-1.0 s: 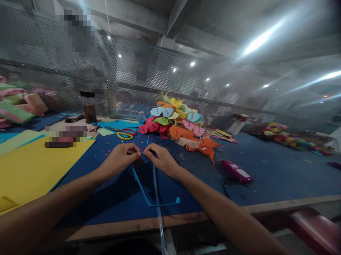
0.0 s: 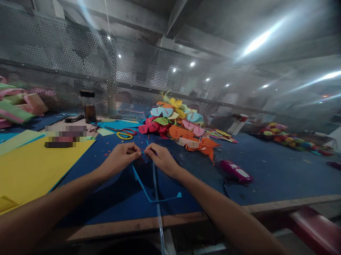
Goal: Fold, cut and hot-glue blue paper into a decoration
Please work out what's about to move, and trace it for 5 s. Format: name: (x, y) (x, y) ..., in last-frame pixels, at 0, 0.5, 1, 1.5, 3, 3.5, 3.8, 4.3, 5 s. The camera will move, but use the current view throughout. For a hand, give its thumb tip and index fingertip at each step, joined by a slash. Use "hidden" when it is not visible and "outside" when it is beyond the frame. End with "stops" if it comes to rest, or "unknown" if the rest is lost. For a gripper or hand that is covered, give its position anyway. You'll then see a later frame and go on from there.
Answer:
blue cut-paper decoration: (145, 190) (145, 189) (145, 177) (142, 157) (137, 150) (132, 152) (127, 159) (124, 162) (124, 164)
left hand: (144, 153)/(141, 155) (144, 153)/(141, 155) (141, 148)/(137, 150) (132, 142)/(128, 144) (132, 138)/(127, 142) (127, 142)/(122, 145) (124, 143)/(120, 147) (123, 148)/(120, 148) (122, 152)/(122, 150)
right hand: (144, 150)/(146, 155) (144, 149)/(146, 155) (150, 143)/(147, 146) (165, 133)/(164, 132) (153, 142)/(150, 142) (151, 144)/(147, 144) (146, 149)/(143, 151) (145, 152)/(141, 153) (144, 152)/(139, 154)

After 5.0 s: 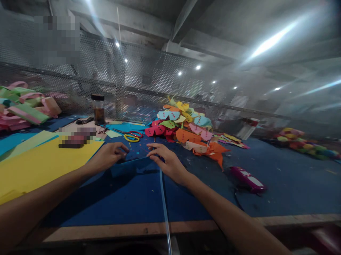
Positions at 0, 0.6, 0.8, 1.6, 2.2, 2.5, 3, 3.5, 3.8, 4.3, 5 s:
blue cut-paper decoration: (131, 166) (131, 168) (130, 174) (127, 181) (123, 202) (123, 205) (123, 206) (121, 200) (125, 174) (139, 149) (153, 144)
left hand: (129, 155)/(129, 153) (132, 155)/(130, 154) (134, 154)/(131, 154) (135, 154)/(134, 154) (138, 157)/(141, 157) (139, 158)/(137, 160) (139, 158)/(136, 160) (138, 157)/(135, 160) (135, 148)/(134, 148) (126, 135)/(130, 136) (128, 140)/(129, 140)
right hand: (152, 156)/(147, 157) (152, 156)/(147, 158) (152, 155)/(147, 157) (150, 157)/(146, 159) (144, 170)/(140, 172) (144, 172)/(139, 174) (144, 174)/(139, 176) (144, 170)/(139, 172) (148, 157)/(145, 159) (160, 144)/(157, 145) (169, 138)/(165, 137)

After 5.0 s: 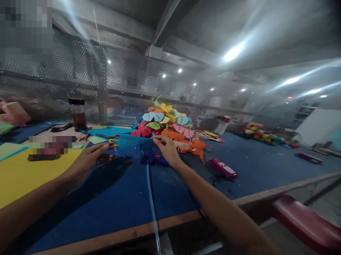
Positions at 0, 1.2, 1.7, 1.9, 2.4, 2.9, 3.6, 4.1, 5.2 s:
blue cut-paper decoration: (136, 146) hidden hidden (181, 110) stops
left hand: (112, 144)/(115, 144) (113, 145)/(117, 149) (112, 147)/(116, 150) (113, 148)/(117, 150) (113, 145)/(116, 150) (113, 147)/(116, 151) (113, 145)/(114, 151) (110, 145)/(110, 149) (82, 134)/(82, 138)

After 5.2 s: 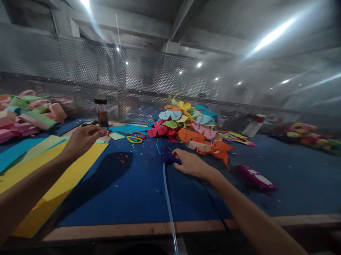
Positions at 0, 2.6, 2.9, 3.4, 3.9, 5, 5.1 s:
triangular blue paper sheet: (129, 130) (127, 131) (127, 132) (128, 132) (129, 132) (126, 120) (127, 120)
yellow and red scissors: (135, 137) (141, 130) (141, 130) (139, 130) (138, 129) (136, 133) (136, 133)
left hand: (105, 131)/(105, 135) (132, 139)/(126, 138) (132, 140)/(128, 138) (128, 140)/(127, 135) (126, 137)/(124, 132) (117, 114)/(118, 114) (119, 114)/(120, 115)
right hand: (176, 163)/(172, 156) (146, 135)/(147, 132) (146, 135)/(148, 133) (145, 135)/(147, 132) (144, 134)/(146, 131) (135, 132)/(138, 130) (136, 126)/(137, 128)

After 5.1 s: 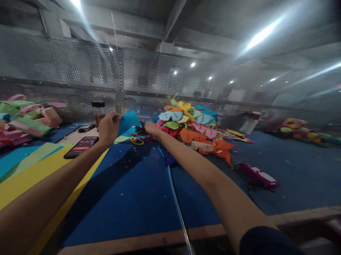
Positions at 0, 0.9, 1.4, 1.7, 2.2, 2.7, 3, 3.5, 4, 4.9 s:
triangular blue paper sheet: (127, 123) (135, 141) (129, 146) (124, 143) (127, 144) (134, 155) (136, 159) (134, 164) (133, 169) (141, 181)
dark blue hot glue gun: (171, 160) (171, 160) (171, 160) (175, 160) (183, 159) (184, 158) (185, 160) stops
left hand: (119, 117)/(120, 118) (126, 134)/(131, 139) (122, 151)/(121, 147) (118, 149)/(116, 145) (120, 150)/(120, 145) (127, 158)/(127, 150) (125, 165)/(128, 154) (125, 164)/(127, 155) (124, 169)/(125, 156) (135, 197)/(138, 187)
right hand: (136, 128)/(138, 130) (145, 141)/(146, 145) (169, 147)/(167, 146) (178, 163)/(178, 159) (186, 162)/(184, 158) (181, 156)/(178, 150) (160, 174)/(156, 150) (162, 178)/(158, 171) (160, 184)/(159, 182) (165, 186)/(164, 187)

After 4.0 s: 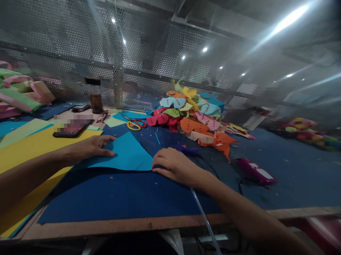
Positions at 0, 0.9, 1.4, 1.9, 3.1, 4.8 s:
triangular blue paper sheet: (127, 154) (134, 166) (135, 162) (134, 162) (133, 161) (128, 163)
left hand: (117, 152)/(120, 140) (126, 180)/(130, 172) (125, 174)/(126, 178) (127, 176)/(124, 180) (125, 175)/(121, 178) (99, 175)/(96, 176)
right hand: (154, 170)/(153, 169) (159, 173)/(158, 174) (159, 176)/(157, 175) (148, 183)/(149, 177) (146, 177)/(151, 176) (147, 176)/(152, 177)

